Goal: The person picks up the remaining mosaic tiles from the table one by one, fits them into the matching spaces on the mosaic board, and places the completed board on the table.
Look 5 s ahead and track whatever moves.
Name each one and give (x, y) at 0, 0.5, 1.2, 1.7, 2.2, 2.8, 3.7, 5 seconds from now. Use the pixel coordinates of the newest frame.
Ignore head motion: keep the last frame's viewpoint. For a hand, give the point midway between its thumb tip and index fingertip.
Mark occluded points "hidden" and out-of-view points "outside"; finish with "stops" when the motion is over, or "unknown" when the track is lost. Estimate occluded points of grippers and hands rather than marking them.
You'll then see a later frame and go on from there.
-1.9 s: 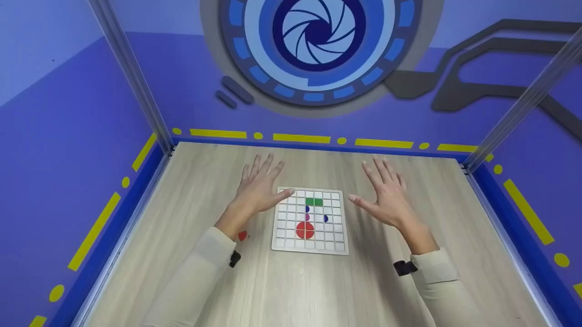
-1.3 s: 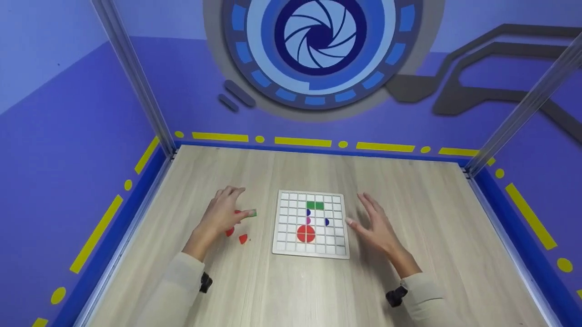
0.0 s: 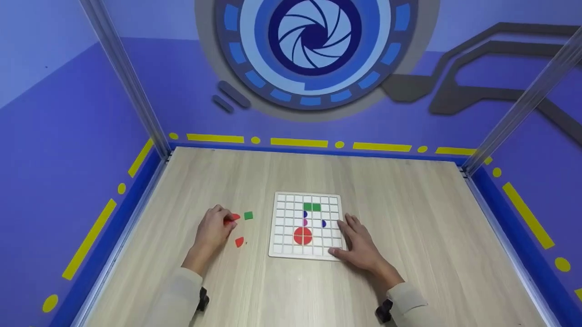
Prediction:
pink semicircle tile: (232, 223) hidden hidden hidden (302, 212) (324, 214) stops
left hand: (238, 224) (240, 225) (247, 220) (272, 216) (306, 208) (326, 211) (326, 215) (328, 217)

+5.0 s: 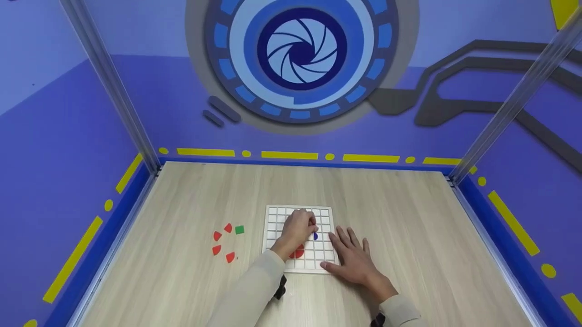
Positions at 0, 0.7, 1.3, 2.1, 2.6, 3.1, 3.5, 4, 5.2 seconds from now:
green square tile: (239, 230) (239, 230) (239, 230) (239, 230) (240, 230) (240, 229) (239, 228) (265, 219) (316, 219)
left hand: (320, 229) (300, 214) (298, 224) (296, 226) (253, 222) (243, 231) (244, 232) (268, 220) (318, 218)

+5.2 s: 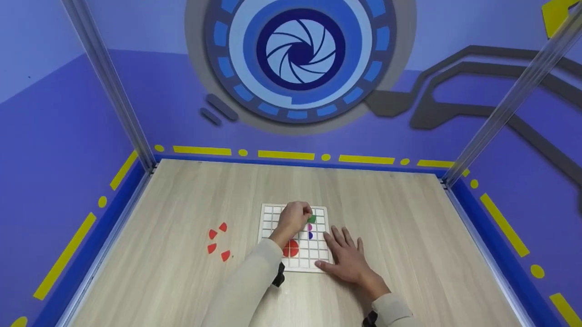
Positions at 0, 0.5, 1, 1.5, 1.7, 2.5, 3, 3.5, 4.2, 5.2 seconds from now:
red quarter-circle tile: (223, 227) (223, 227) (223, 227) (224, 227) (224, 227) (226, 226) (240, 221) (275, 223) (291, 227) (305, 241)
left hand: (314, 218) (314, 219) (306, 217) (252, 218) (234, 219) (229, 231) (244, 222) (276, 225) (294, 228) (305, 241)

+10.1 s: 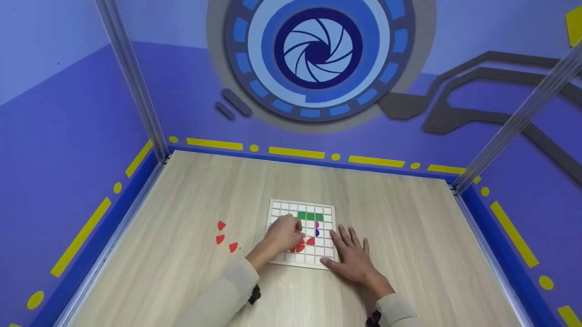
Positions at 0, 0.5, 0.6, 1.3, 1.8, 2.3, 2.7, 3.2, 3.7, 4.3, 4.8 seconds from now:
red quarter-circle tile: (221, 225) (221, 225) (221, 225) (221, 225) (221, 226) (221, 226) (221, 226) (241, 222) (276, 225) (299, 230) (307, 235)
left hand: (306, 235) (264, 227) (255, 227) (227, 226) (225, 229) (225, 228) (224, 228) (247, 222) (281, 226) (303, 230) (312, 234)

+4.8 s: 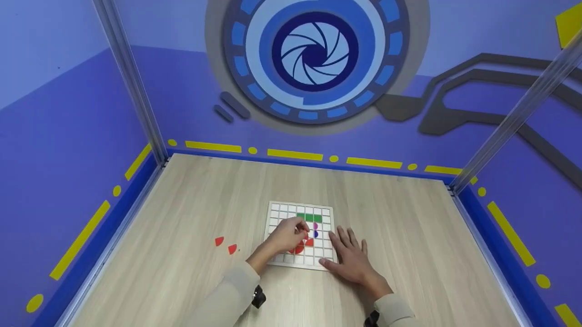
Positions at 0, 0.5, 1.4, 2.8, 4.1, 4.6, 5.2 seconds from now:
red quarter-circle tile: (306, 236) (318, 240) stops
red quarter-circle tile: (232, 249) (232, 249) (232, 249) (232, 249) (234, 248) (237, 246) (270, 236)
left hand: (311, 235) (321, 240) (322, 244) (262, 229) (238, 250) (242, 247) (275, 236)

